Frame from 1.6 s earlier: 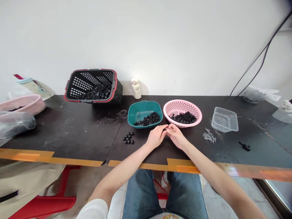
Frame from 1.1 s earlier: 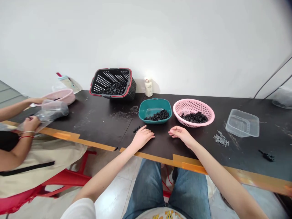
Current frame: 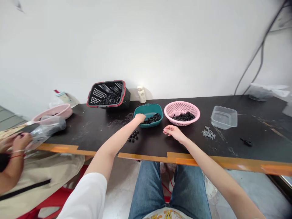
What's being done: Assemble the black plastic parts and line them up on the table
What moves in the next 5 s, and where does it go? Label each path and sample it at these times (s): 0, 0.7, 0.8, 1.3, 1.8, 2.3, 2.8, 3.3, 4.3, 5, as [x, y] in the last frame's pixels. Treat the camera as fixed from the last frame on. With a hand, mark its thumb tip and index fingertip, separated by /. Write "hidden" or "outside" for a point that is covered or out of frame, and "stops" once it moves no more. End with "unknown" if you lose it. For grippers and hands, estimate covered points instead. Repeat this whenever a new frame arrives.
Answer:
round black plastic part: hidden hidden hidden [165, 133] [161, 131] [162, 131] [164, 127] [163, 127] [158, 123] [159, 124]
small metal axle pin: hidden hidden [202, 131] [195, 128] [162, 129] [163, 131] [165, 127] [165, 127] [159, 123] hidden
small black plastic piece: hidden hidden hidden hidden hidden hidden hidden hidden [164, 117] [161, 122]
left hand: [142, 123]/[143, 121] [171, 134]/[168, 137] [169, 132]/[168, 135] [165, 130]/[166, 132] [165, 133]/[161, 133] [166, 133]/[162, 133] [164, 128]/[165, 128] [163, 127]/[164, 127] [157, 124]/[159, 124] [159, 126]/[159, 123]
right hand: [163, 130]/[164, 132] [203, 131]/[203, 131] [203, 131]/[202, 131] [195, 128]/[195, 128] [162, 128]/[161, 129] [165, 130]/[163, 131] [166, 128]/[164, 127] [171, 111]/[170, 110] [165, 119]/[164, 115] [163, 125]/[161, 121]

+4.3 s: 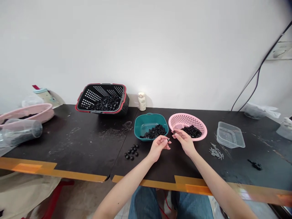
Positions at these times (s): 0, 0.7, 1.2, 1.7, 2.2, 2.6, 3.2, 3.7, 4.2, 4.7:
small black plastic piece: [173, 132] [171, 138] [171, 140] stops
left hand: [168, 141]/[168, 141] [169, 143]/[168, 139] [170, 144]/[169, 140] stops
right hand: [175, 135]/[173, 130] [173, 142]/[170, 136] [173, 142]/[172, 139] [172, 144]/[172, 139] [173, 143]/[175, 140] [173, 142]/[177, 141] [172, 142]/[170, 139] stops

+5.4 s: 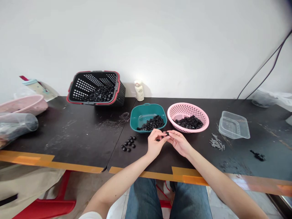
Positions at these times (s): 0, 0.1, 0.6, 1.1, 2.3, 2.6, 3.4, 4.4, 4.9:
left hand: [169, 138]/[166, 136] [169, 138]/[166, 137] [168, 138]/[164, 140] [167, 137]/[163, 141] [168, 137]/[163, 138] [167, 136]/[163, 140] [170, 137]/[162, 141] [169, 138]/[164, 142] [168, 142]/[169, 144]

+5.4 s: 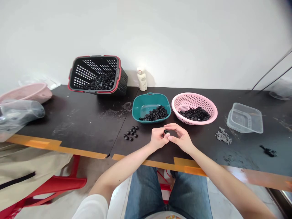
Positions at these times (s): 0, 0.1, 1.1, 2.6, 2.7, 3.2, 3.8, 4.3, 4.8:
left hand: [170, 134]/[165, 138] [171, 134]/[165, 139] [167, 139]/[166, 141] [169, 135]/[167, 141] [169, 135]/[167, 140] [172, 136]/[171, 135] [174, 133]/[165, 134] [174, 135]/[173, 127] [172, 132]/[171, 127]
right hand: [168, 138]/[167, 129] [168, 138]/[167, 130] [169, 138]/[167, 132] [169, 135]/[166, 131] [169, 135]/[166, 130] [172, 133]/[168, 129] [172, 129]/[169, 126] [174, 129]/[175, 126] [173, 128]/[172, 128]

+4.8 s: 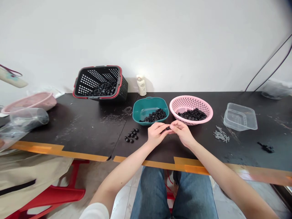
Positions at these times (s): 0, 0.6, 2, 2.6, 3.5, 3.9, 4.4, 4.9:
right hand: [171, 127]/[170, 127] [170, 127]/[164, 128] [170, 127]/[167, 130] [170, 128]/[170, 131] [171, 130]/[170, 134] [169, 131]/[169, 132] [169, 127]/[167, 127] [170, 123]/[170, 128]

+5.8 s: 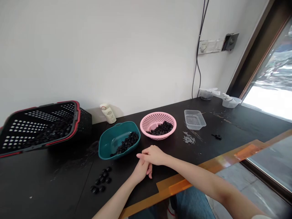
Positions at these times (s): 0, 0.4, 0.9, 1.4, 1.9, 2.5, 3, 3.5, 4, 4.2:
left hand: [151, 156]/[150, 171] [152, 155]/[152, 168] [144, 149]/[144, 158] [146, 150]/[149, 161] [141, 158]/[145, 163] [139, 156]/[144, 160] [144, 157]/[145, 158] [146, 157]/[144, 159] [143, 155]/[142, 160] [143, 155]/[143, 158]
right hand: [138, 156]/[146, 162] [140, 153]/[145, 162] [148, 141]/[146, 149] [144, 146]/[142, 155] [144, 153]/[138, 152] [144, 158]/[139, 154] [146, 152]/[142, 150] [144, 155]/[144, 156] [145, 156]/[143, 154] [144, 156]/[143, 151]

